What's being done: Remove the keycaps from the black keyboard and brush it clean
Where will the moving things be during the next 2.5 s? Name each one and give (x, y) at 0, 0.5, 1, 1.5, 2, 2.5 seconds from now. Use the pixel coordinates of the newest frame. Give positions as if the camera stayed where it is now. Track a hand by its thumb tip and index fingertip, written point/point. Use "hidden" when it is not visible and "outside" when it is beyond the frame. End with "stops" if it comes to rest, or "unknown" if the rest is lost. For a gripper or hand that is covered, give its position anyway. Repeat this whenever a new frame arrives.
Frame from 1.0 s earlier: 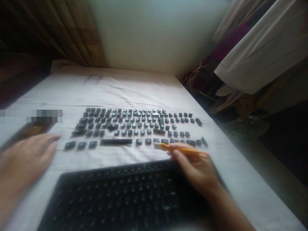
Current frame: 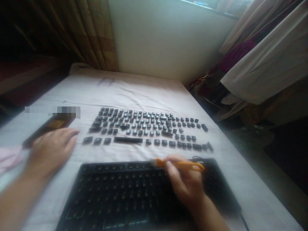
small orange-handled brush: (178, 165) (174, 163) (174, 164) (172, 158) (176, 157) (180, 157)
left hand: (74, 134)/(76, 132) (75, 134)/(77, 131) (75, 134)/(77, 131) (76, 136)/(76, 135) (81, 142)/(85, 140) (76, 138)/(79, 135)
right hand: (169, 162)/(164, 163) (167, 161)/(162, 161) (166, 162)/(160, 164) (166, 155)/(161, 155) (169, 153)/(164, 154) (174, 154)/(169, 160)

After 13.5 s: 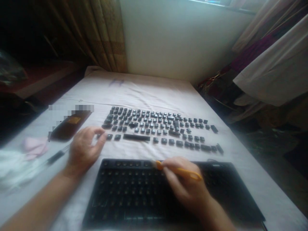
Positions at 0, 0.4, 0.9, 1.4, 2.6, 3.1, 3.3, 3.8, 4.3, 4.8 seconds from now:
small orange-handled brush: (177, 170) (180, 169) (177, 169) (179, 170) (176, 168) (178, 173) (175, 174) (172, 174) stops
left hand: (104, 135)/(102, 134) (90, 130)/(80, 141) (93, 133)/(82, 144) (94, 133)/(85, 144) stops
right hand: (168, 167)/(161, 169) (169, 165)/(163, 165) (169, 166)/(162, 168) (169, 166)/(163, 164) (168, 166)/(161, 167) (168, 168)/(161, 168) (165, 170)/(159, 170) (163, 170)/(157, 170) stops

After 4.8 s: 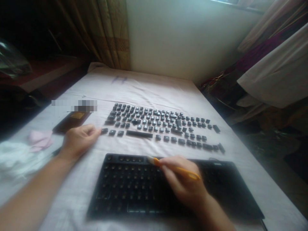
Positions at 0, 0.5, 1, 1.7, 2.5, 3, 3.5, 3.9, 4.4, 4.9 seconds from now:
small orange-handled brush: (174, 169) (179, 169) (181, 163) (177, 172) (160, 170) (161, 170) (164, 173) (160, 170) stops
left hand: (99, 129)/(89, 139) (98, 129)/(88, 140) (97, 129)/(86, 141) (103, 134)/(91, 144) (105, 136)/(92, 145) stops
right hand: (167, 165)/(160, 166) (171, 164)/(163, 162) (173, 160)/(167, 158) (166, 164)/(160, 164) (152, 165)/(145, 166) (155, 166)/(147, 166) (157, 166)/(148, 165) (154, 165)/(146, 165) stops

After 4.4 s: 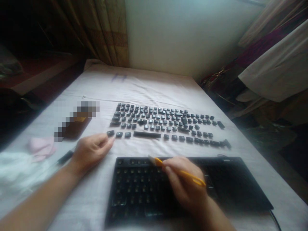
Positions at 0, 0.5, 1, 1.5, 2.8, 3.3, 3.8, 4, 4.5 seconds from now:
small orange-handled brush: (177, 171) (176, 171) (180, 172) (173, 175) (171, 173) (171, 175) (172, 174) (168, 177) (164, 180)
right hand: (169, 167)/(162, 168) (169, 168)/(162, 170) (171, 165)/(167, 167) (164, 169)/(159, 171) (162, 170)/(157, 172) (163, 170)/(157, 173) (166, 171)/(158, 167) (163, 173)/(154, 171) (158, 176)/(150, 175)

